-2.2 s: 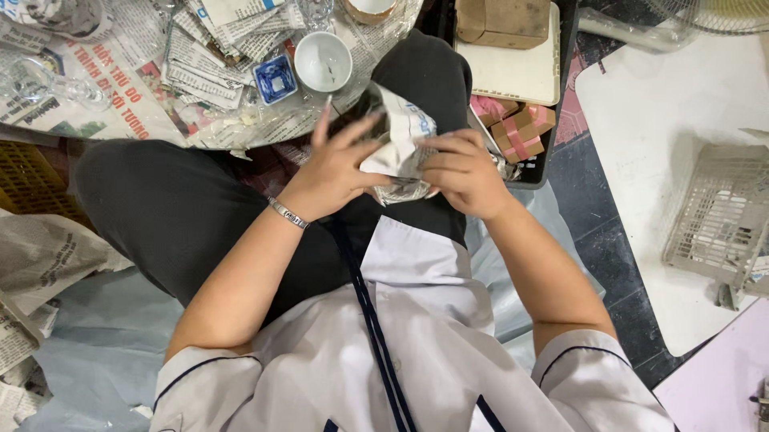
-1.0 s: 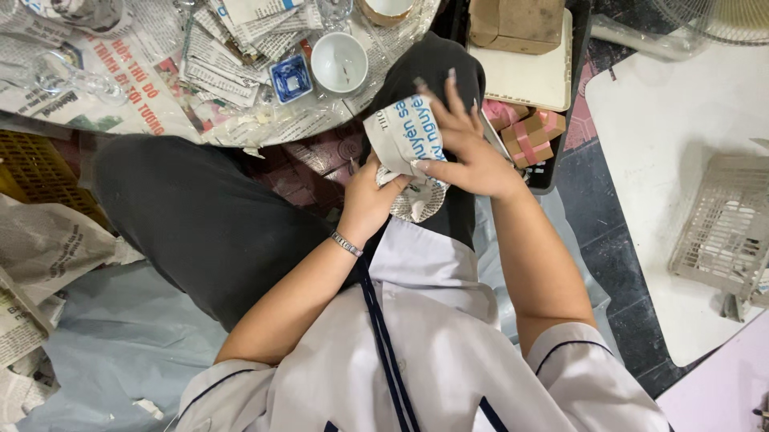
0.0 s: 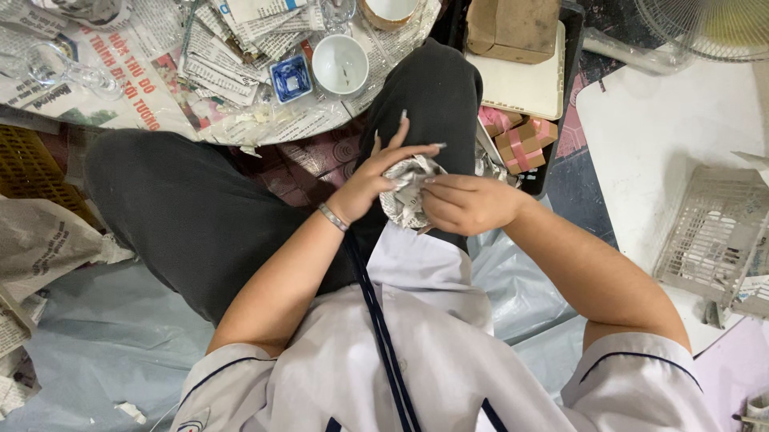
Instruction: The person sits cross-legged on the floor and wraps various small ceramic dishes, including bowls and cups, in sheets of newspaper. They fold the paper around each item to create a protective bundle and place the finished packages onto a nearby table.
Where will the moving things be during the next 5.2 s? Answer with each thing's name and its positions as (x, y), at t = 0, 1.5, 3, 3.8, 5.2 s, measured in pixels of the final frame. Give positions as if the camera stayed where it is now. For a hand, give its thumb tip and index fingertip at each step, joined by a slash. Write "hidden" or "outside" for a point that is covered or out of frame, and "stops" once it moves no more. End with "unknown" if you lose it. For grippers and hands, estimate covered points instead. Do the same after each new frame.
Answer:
newspaper-wrapped bowl: (410, 192) (391, 203) (285, 101) (270, 77) outside
left hand: (405, 183)/(431, 153) (386, 171)/(407, 167) (212, 108)/(227, 38) (200, 74)/(241, 32) (173, 66)/(187, 18)
right hand: (433, 213)/(429, 203) (388, 217)/(406, 230) (311, 84)/(286, 53) (302, 27)/outside (261, 10)/outside

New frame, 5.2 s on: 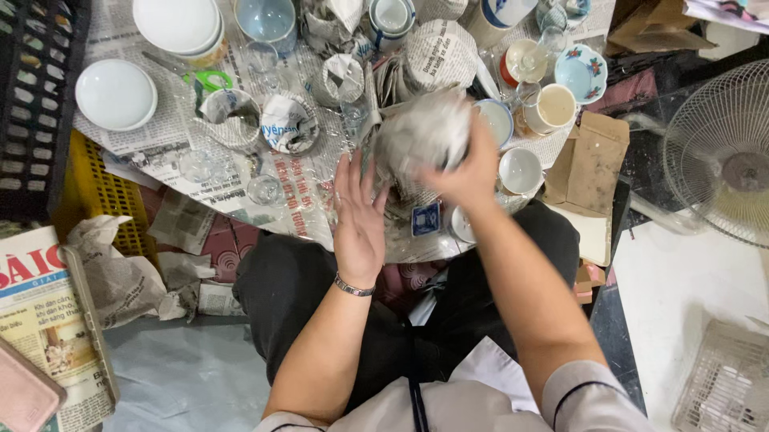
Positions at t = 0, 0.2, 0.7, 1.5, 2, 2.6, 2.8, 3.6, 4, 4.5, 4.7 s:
newspaper-wrapped bowl: (424, 136) (476, 38) (453, 59) (343, 190) (329, 176) (319, 166) (317, 160) stops
newspaper sheet with red masthead: (412, 113) (412, 113) (412, 113) (412, 113) (412, 113) (412, 113) (412, 113) (412, 113) (412, 113) (412, 113) (402, 101)
left hand: (340, 197)/(348, 155) (348, 198)/(371, 158) (371, 216)/(365, 172) (318, 187)/(301, 156) (301, 207)/(307, 182) (301, 186)/(305, 182) (292, 182)/(310, 187) (312, 188)/(293, 175) (427, 274)/(409, 249) (351, 193)/(354, 177) (346, 186)/(350, 173)
right hand: (411, 164)/(451, 101) (457, 57)/(504, 14) (439, 99)/(487, 34) (348, 210)/(367, 167) (322, 195)/(351, 146) (314, 195)/(337, 136) (312, 185)/(334, 126) (367, 234)/(364, 197) (377, 321)/(363, 302) (424, 155)/(424, 125) (432, 134)/(430, 116)

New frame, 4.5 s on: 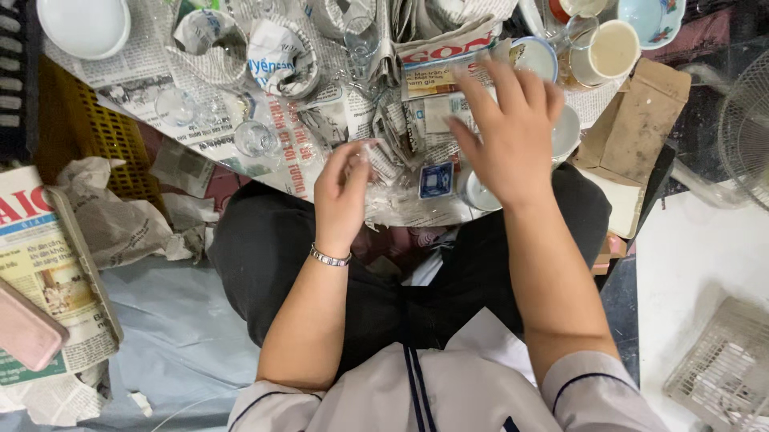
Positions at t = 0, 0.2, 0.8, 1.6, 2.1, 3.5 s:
newspaper sheet with red masthead: (443, 66) (438, 56) (440, 254) (443, 334) (449, 327) (488, 323)
left hand: (368, 163)/(372, 143) (363, 155)/(368, 139) (421, 279)/(448, 202) (429, 330)/(429, 318) (411, 331)/(400, 327) (488, 224)/(491, 208)
right hand: (457, 127)/(461, 91) (469, 102)/(470, 81) (487, 218)/(485, 215) (425, 391)/(476, 356) (492, 328)/(477, 299) (519, 323)/(552, 295)

